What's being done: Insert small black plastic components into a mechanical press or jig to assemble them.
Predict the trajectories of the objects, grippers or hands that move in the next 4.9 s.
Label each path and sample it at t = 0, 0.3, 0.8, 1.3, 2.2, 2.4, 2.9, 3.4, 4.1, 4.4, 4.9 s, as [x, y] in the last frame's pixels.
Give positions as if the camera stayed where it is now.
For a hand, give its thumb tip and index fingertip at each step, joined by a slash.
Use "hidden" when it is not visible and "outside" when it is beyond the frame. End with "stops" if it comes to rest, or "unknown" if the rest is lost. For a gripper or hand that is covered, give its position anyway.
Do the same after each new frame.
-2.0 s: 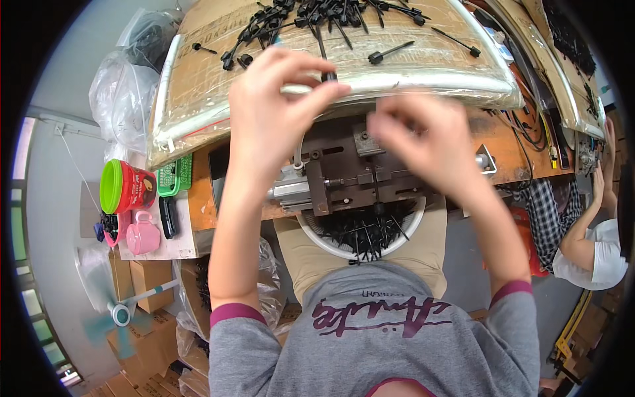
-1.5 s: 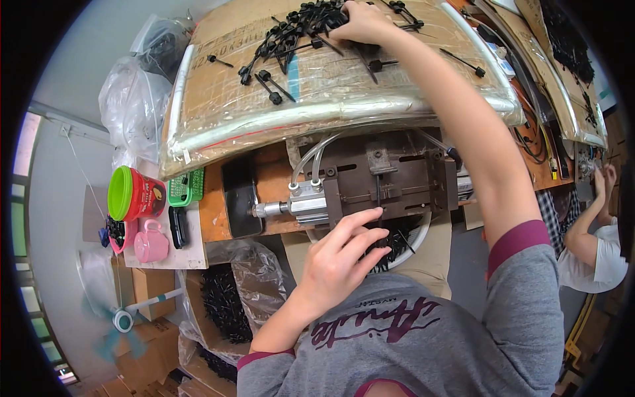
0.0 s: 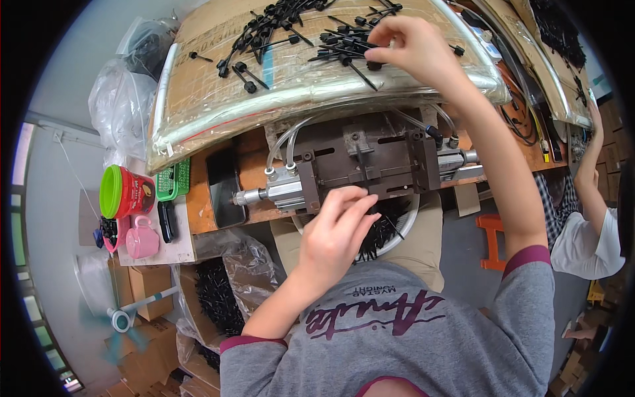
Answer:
black plastic pin: [365, 179] [362, 166] hidden hidden hidden hidden hidden hidden hidden hidden hidden
black plastic pin: hidden [380, 65] [376, 180] [363, 167] hidden hidden hidden hidden hidden hidden hidden
black plastic pin: hidden hidden hidden hidden hidden hidden [340, 169] [363, 169] [364, 186] hidden hidden
bunch of black plastic pins: hidden hidden hidden hidden hidden hidden [356, 27] [347, 33] [387, 35] [417, 37] [443, 100]
black plastic pin: hidden hidden hidden hidden hidden hidden hidden hidden hidden [362, 69] [365, 174]
left hand: [372, 215]/[371, 199] [369, 215]/[368, 201] [375, 198]/[372, 171] [375, 215]/[371, 202] [377, 58]/[370, 53] [366, 52]/[364, 47] [358, 172]/[348, 155] [371, 221]/[369, 205] [370, 86]/[335, 56] [385, 87]/[358, 65] [377, 221]/[372, 204]
right hand: [372, 56]/[379, 41] [364, 58]/[365, 41] [388, 175]/[378, 158] [356, 67]/[367, 64] [377, 215]/[375, 208] [375, 211]/[373, 205] [361, 39]/[359, 21] [363, 44]/[364, 32] [410, 22]/[391, 21] [417, 31]/[403, 25] [439, 92]/[425, 91]

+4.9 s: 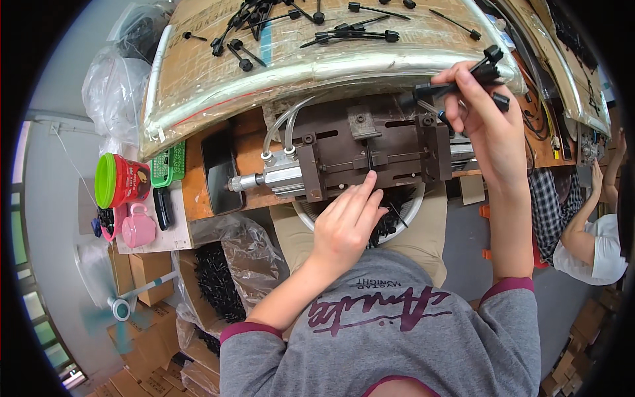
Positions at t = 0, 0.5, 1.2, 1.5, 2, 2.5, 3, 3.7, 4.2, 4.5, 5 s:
bunch of black plastic pins: [461, 84] [432, 154] [428, 151] [454, 134] [431, 176] [445, 161] [441, 155] [428, 169] [420, 145] hidden hidden
black plastic pin: hidden hidden [402, 189] [368, 160] [369, 153] hidden hidden hidden hidden hidden hidden
black plastic pin: hidden hidden hidden hidden hidden hidden [414, 178] [370, 154] hidden hidden hidden
black plastic pin: hidden hidden hidden hidden hidden hidden hidden hidden [376, 171] [368, 153] hidden
black plastic pin: hidden hidden hidden hidden hidden hidden hidden hidden hidden [434, 175] [373, 174]
left hand: [382, 210]/[377, 192] [382, 202]/[378, 189] [399, 234]/[406, 211] [383, 218]/[373, 202] [388, 209]/[381, 190] [378, 213]/[375, 195] [400, 213]/[398, 182] [380, 203]/[375, 187] [377, 216]/[377, 196] [373, 206]/[375, 188] [350, 59]/[356, 33]
right hand: [458, 75]/[441, 73] [418, 137]/[415, 141] [415, 143]/[406, 139] [433, 131]/[429, 118] [426, 185]/[416, 151] [436, 151]/[432, 135] [433, 148]/[420, 160] [431, 176]/[419, 154] [416, 171]/[402, 150] [415, 191]/[424, 140] [392, 210]/[392, 198]

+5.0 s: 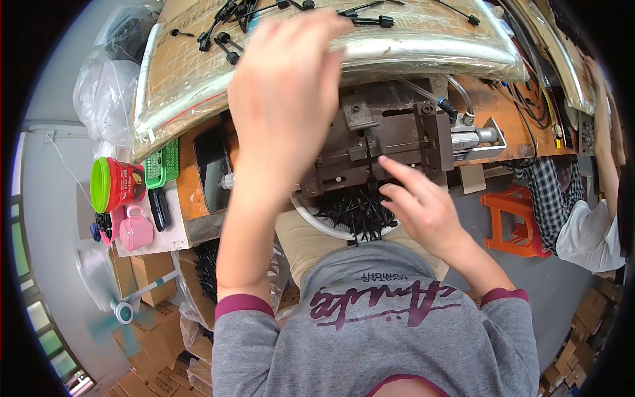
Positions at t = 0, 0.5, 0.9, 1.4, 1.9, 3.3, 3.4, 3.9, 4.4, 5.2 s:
black plastic pin: [370, 167] [363, 142] [372, 186] hidden hidden hidden hidden hidden hidden hidden
black plastic pin: hidden [326, 23] [269, 15] [368, 123] [367, 143] hidden hidden hidden hidden hidden
bunch of black plastic pins: hidden [363, 25] [348, 14] [354, 24] [413, 10] [413, 150] [421, 160] hidden hidden hidden
black plastic pin: hidden hidden hidden hidden hidden [387, 175] [368, 152] [366, 147] hidden hidden
black plastic pin: hidden hidden hidden hidden hidden hidden hidden [403, 153] [367, 144] hidden
left hand: [340, 47]/[345, 20] [309, 27]/[318, 12] [292, 12]/outside [380, 191]/[383, 162] [373, 197]/[373, 179] [389, 219]/[389, 196] [380, 208]/[379, 190] [389, 197]/[384, 169] [250, 46]/[244, 33] [334, 208]/[333, 181]
right hand: [391, 203]/[391, 191] [376, 194]/[375, 176] [350, 10]/outside [375, 16]/[358, 3] [406, 13]/[400, 2] [413, 174]/[400, 146] [413, 164]/[407, 133] [408, 190]/[409, 174] [382, 200]/[381, 192] [277, 66]/[291, 38]

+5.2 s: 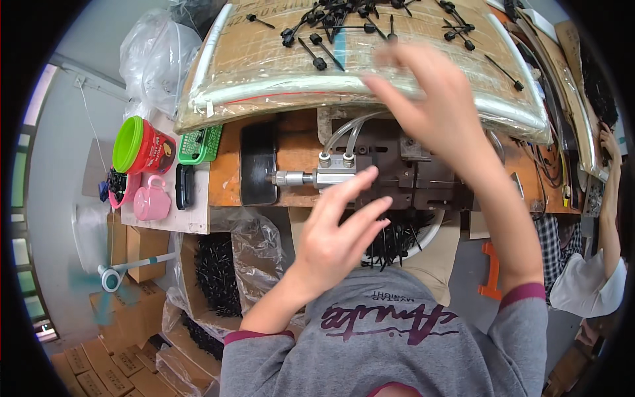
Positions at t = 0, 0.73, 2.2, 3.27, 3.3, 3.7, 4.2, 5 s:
bunch of black plastic pins: hidden [409, 55] [432, 61] [450, 66] [450, 64] [443, 64] [474, 66] [462, 198]
black plastic pin: hidden hidden hidden hidden hidden [442, 81] [411, 180] hidden
left hand: [381, 223]/[391, 198] [409, 226]/[414, 209] [407, 222]/[416, 202] [440, 74]/[437, 61] [438, 73]/[436, 63] [444, 112]/[438, 105] [408, 228]/[411, 216] [417, 242]/[424, 222]
right hand: [367, 83]/[385, 63] [401, 63]/[391, 50] [452, 91]/[463, 65] [471, 72]/[464, 57] [470, 72]/[462, 57] [460, 73]/[449, 47] [479, 79]/[475, 58] [457, 202]/[457, 181]

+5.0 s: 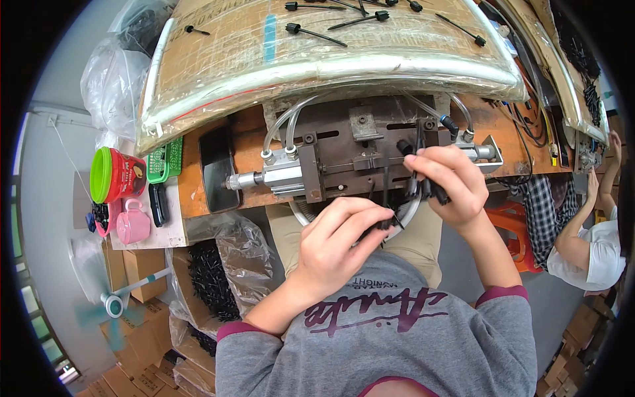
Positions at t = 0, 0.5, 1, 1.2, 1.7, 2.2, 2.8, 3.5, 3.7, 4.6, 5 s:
bunch of black plastic pins: [422, 174] [426, 170] [435, 173] [451, 174] [435, 163] [406, 163] [399, 162] [431, 186] [442, 195] hidden hidden
black plastic pin: [385, 198] [371, 153] hidden hidden hidden hidden hidden hidden hidden hidden hidden
left hand: [381, 228]/[382, 207] [376, 208]/[377, 189] [376, 215]/[376, 197] [375, 207]/[376, 190] [391, 224]/[400, 204] [361, 197]/[360, 184] [367, 190]/[361, 176] [374, 217]/[367, 193] [367, 216]/[371, 200] [286, 38]/[294, 22] [310, 76]/[303, 59]
right hand: [420, 179]/[412, 157] [422, 187]/[416, 164] [419, 169]/[421, 157] [427, 164]/[427, 155] [415, 161]/[403, 162] [398, 164]/[398, 152] [392, 174]/[398, 154] [383, 190]/[375, 159] [415, 176]/[413, 156] [382, 209]/[383, 202] [376, 192]/[378, 170]

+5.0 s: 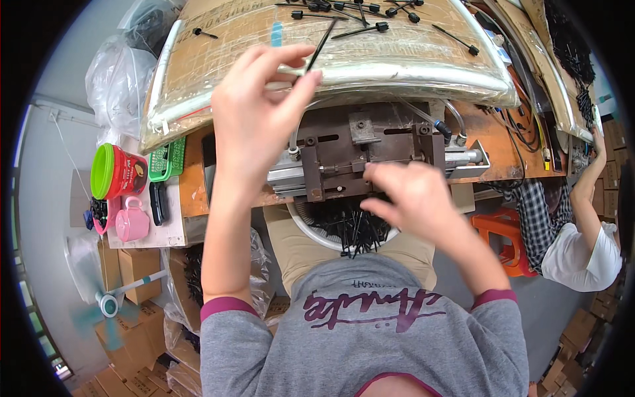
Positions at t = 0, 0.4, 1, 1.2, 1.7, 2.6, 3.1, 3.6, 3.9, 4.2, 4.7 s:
pile of black plastic pins: [322, 6] [322, 6] [322, 6] [322, 6] [322, 6] [355, 35] [344, 29] stops
black plastic pin: [317, 52] [363, 158] [367, 155] [376, 167] hidden hidden hidden hidden hidden hidden hidden
black plastic pin: hidden hidden hidden hidden hidden hidden hidden [398, 31] [384, 177] [368, 158] [373, 166]
black plastic pin: hidden hidden hidden hidden hidden hidden hidden hidden hidden [425, 158] [403, 182]
left hand: [316, 80]/[310, 64] [372, 214]/[371, 199] [373, 210]/[372, 192] [366, 137]/[355, 98] outside outside [353, 122]/[347, 80] [363, 184]/[359, 144] [374, 197]/[378, 168] [372, 207]/[373, 193] [368, 131]/[371, 110]
right hand: [373, 193]/[376, 171] [327, 15]/outside [394, 20]/[385, 9] [435, 6]/outside outside outside [393, 56]/[401, 51] [415, 48]/[418, 37] [410, 171]/[402, 149] [416, 172]/[413, 137] [401, 205]/[402, 191]

